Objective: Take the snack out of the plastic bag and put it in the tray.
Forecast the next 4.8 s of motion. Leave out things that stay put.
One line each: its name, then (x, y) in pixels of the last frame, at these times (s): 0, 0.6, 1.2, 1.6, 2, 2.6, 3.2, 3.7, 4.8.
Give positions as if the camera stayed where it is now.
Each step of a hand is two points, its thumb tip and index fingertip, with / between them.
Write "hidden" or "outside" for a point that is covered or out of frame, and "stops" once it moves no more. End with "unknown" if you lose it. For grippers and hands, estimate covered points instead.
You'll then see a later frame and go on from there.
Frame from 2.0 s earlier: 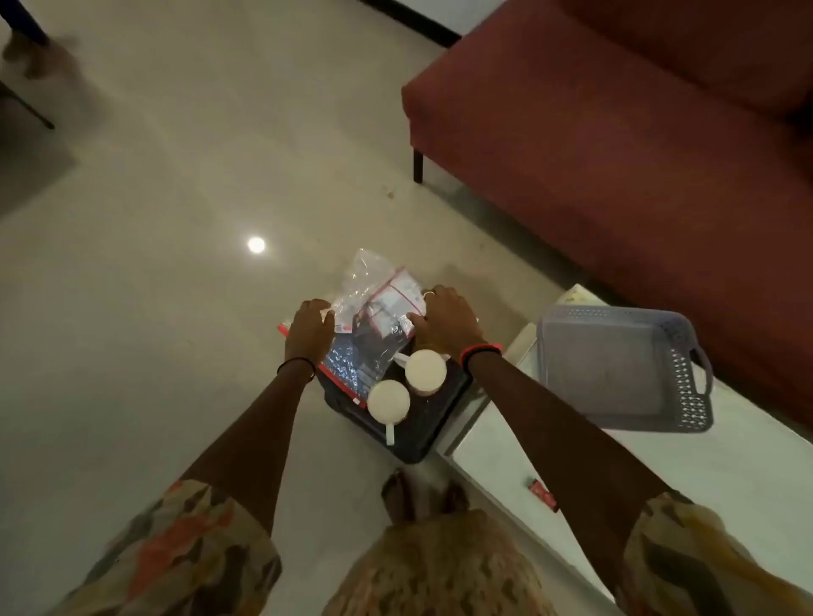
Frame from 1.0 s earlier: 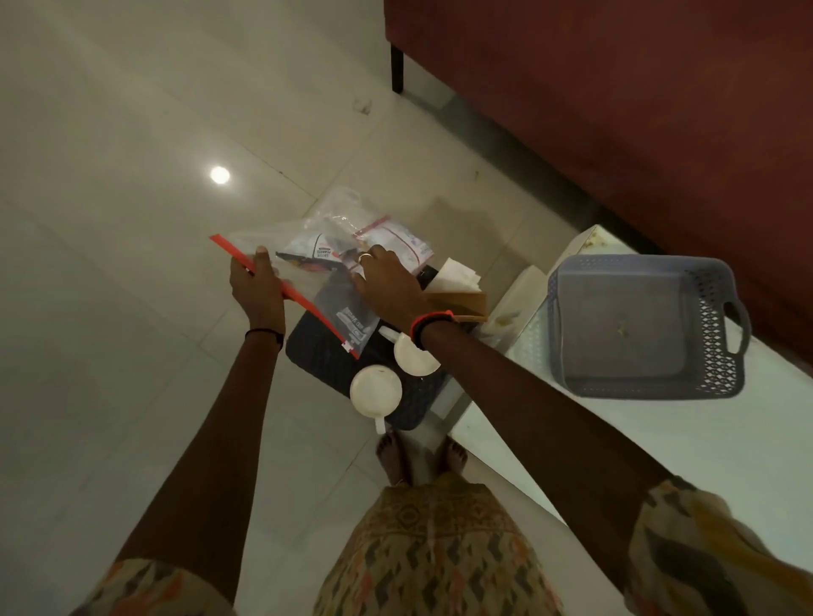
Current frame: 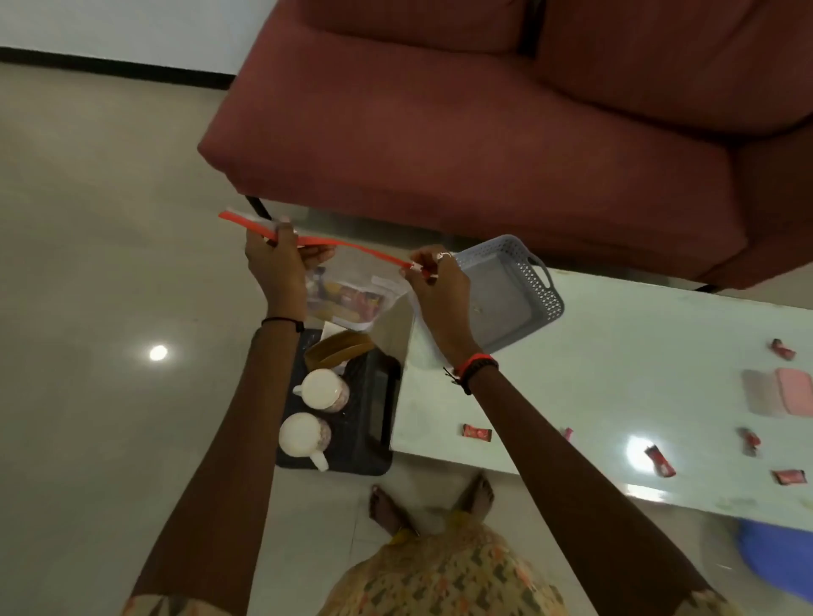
clear zip bag with red seal: (349, 282) (536, 326) (640, 344) (655, 355) (641, 377) (655, 363) (666, 374) (641, 369) (584, 366)
left hand: (285, 221)/(284, 223) (489, 266)/(488, 268) (613, 298)/(607, 309) (693, 345)/(692, 324) (677, 344)/(667, 328) (593, 347)/(580, 336) (617, 354)/(605, 342) (641, 339)/(623, 345) (556, 341)/(551, 339)
right hand: (409, 268)/(411, 262) (610, 328)/(603, 317) (682, 338)/(664, 336) (711, 347)/(693, 333) (708, 356)/(689, 334) (765, 348)/(740, 340) (750, 337)/(730, 330) (729, 332)/(708, 325) (511, 374)/(508, 372)

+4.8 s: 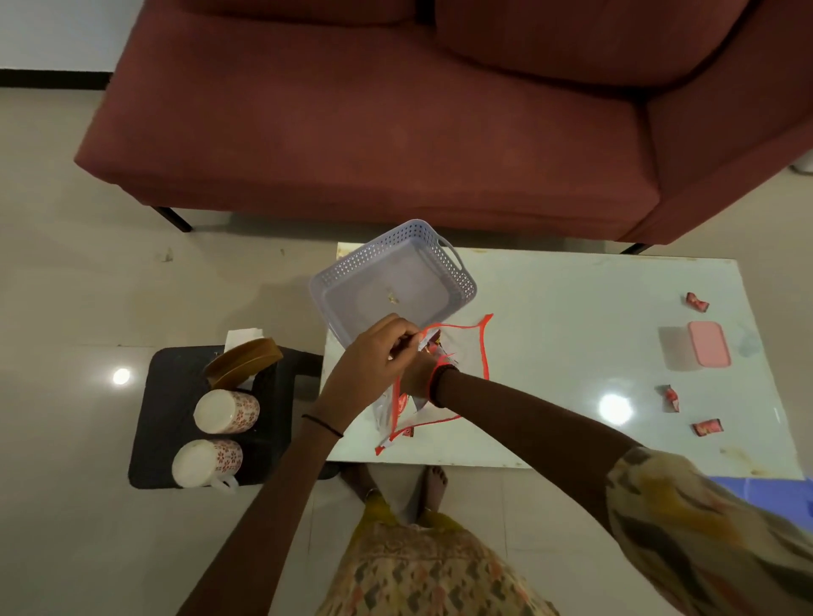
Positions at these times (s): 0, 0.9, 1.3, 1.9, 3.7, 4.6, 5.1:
clear zip bag with red seal: (447, 362) (335, 305) (308, 267) (319, 260) (383, 307) (320, 279) (296, 251)
dark salted peanuts packet: hidden (366, 276) (459, 209) (455, 276) stops
yellow and red snack packet: hidden hidden (301, 269) (324, 255) (383, 332) (440, 218) (436, 244)
yellow and red snack packet: hidden hidden (313, 277) (333, 263) hidden (328, 286) (296, 255)
left hand: (415, 340)/(414, 336) (324, 257)/(324, 261) (296, 228)/(297, 232) (304, 226)/(308, 228) (366, 268)/(363, 264) (301, 238)/(302, 237) (282, 215)/(285, 215)
right hand: (396, 374)/(400, 370) (383, 286)/(372, 263) (463, 226)/(474, 223) (463, 282)/(470, 279) (384, 303)/(376, 301) (434, 230)/(438, 224) (446, 254)/(450, 256)

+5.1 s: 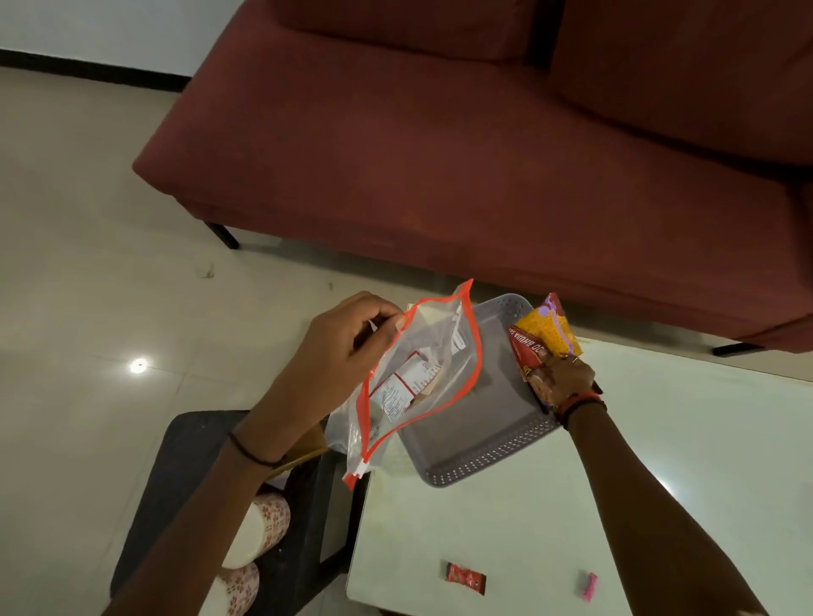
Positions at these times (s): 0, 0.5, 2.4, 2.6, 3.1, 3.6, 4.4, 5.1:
clear zip bag with red seal: (406, 377) (396, 353) (641, 538) (597, 512) (442, 439) (433, 386) (401, 376) (486, 438)
yellow and red snack packet: (544, 335) (527, 328) stops
yellow and red snack packet: (406, 384) (405, 356) hidden (521, 508) (612, 387) (555, 378) (543, 386) (551, 388)
left hand: (396, 321)/(397, 316) (382, 300)/(385, 301) (591, 482)/(581, 464) (549, 461)/(541, 445) (426, 372)/(431, 374) (364, 319)/(371, 332) (335, 317)/(347, 328) (447, 375)/(451, 388)
right hand: (560, 354)/(560, 354) (537, 357)/(537, 360) unknown

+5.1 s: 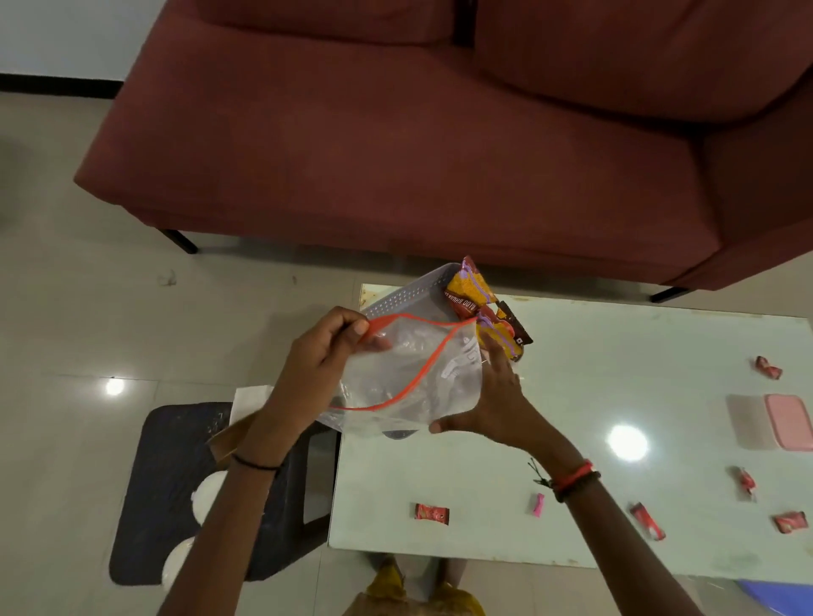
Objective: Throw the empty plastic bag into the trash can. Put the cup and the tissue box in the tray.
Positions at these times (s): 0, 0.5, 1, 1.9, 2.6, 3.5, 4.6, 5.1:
clear zip bag with red seal: (409, 375) (578, 450) outside outside outside outside outside hidden
left hand: (363, 323)/(369, 335) (421, 377)/(426, 382) (592, 540)/(584, 487) outside outside outside (640, 565)/(620, 516) (364, 566)/(343, 536)
right hand: (426, 427)/(459, 338) (573, 409)/(567, 389) (641, 523)/(618, 512) outside outside outside (712, 564)/(709, 530) (457, 528)/(451, 492)

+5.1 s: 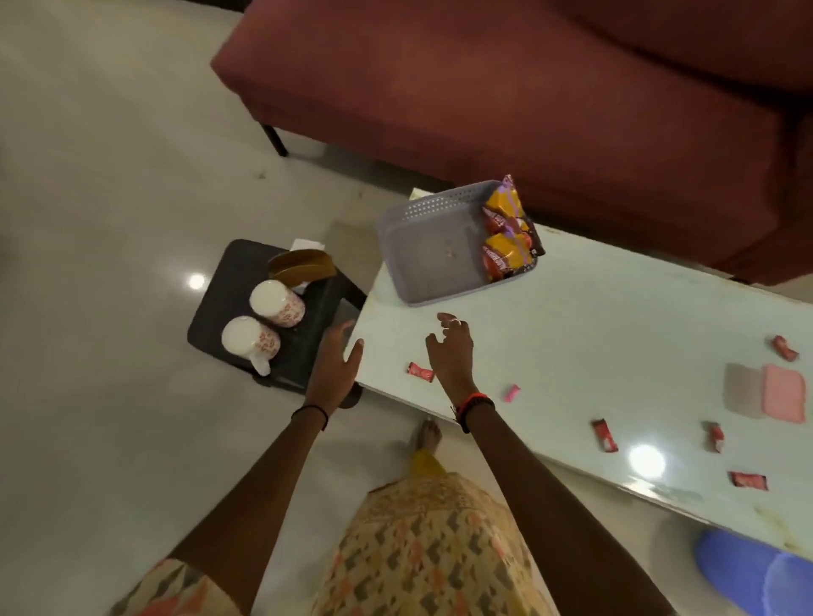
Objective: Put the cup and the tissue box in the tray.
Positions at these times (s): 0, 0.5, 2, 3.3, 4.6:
white floral mug: (250, 339) (253, 334) (265, 342) (420, 213) (458, 213)
white floral mug: (277, 304) (277, 304) (314, 310) (464, 261) (473, 254)
left hand: (357, 339)/(348, 321) (274, 338)/(237, 319) (281, 353)/(251, 319) (426, 230)/(421, 192) (459, 234)/(465, 195)
right hand: (430, 337)/(434, 318) (342, 308)/(342, 293) (315, 330)/(309, 287) (463, 266)/(458, 247) (465, 263)/(484, 245)

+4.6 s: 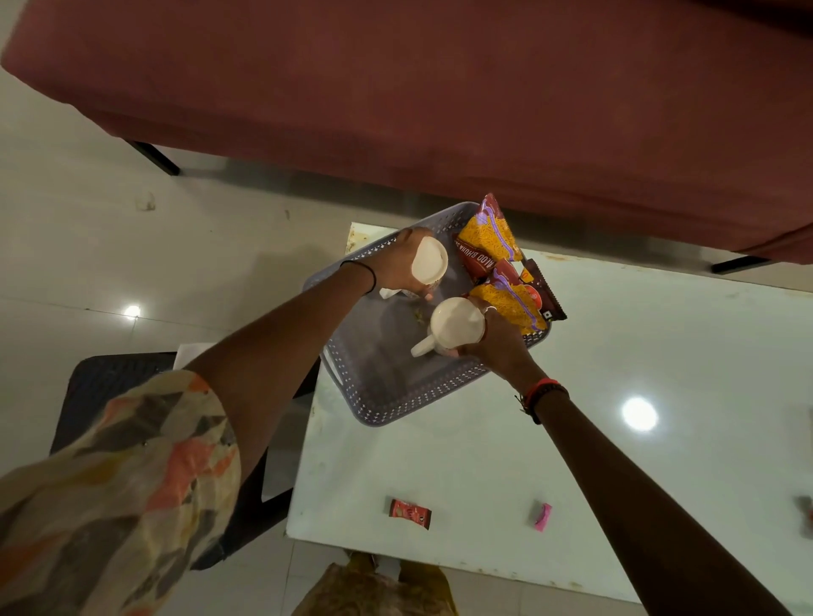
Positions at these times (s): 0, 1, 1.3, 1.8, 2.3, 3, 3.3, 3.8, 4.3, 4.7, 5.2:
wooden tissue holder: hidden (200, 396) (195, 399) (189, 389) (326, 332) (383, 342) (383, 341) (366, 338) stops
white paper tissues: (193, 354) (193, 354) (193, 354) (193, 354) (193, 354) (193, 354) (193, 354) (193, 354) (200, 382) (202, 382) (234, 361)
left hand: (430, 300)/(428, 234) (214, 421)/(167, 375) (178, 437)/(157, 392) (147, 416)/(140, 379) (279, 325)/(299, 293) (353, 320)/(382, 306) (352, 318)/(381, 303) (289, 295)/(297, 270) (195, 374)/(178, 364) (192, 368)/(178, 361) (239, 335)/(241, 326)
right hand: (448, 349)/(470, 309) (261, 397)/(253, 356) (225, 398)/(196, 366) (208, 394)/(200, 363) (327, 367)/(349, 348) (376, 376)/(399, 361) (376, 375)/(397, 359) (359, 345)/(373, 346) (209, 365)/(228, 344) (213, 370)/(232, 339) (244, 355)/(261, 334)

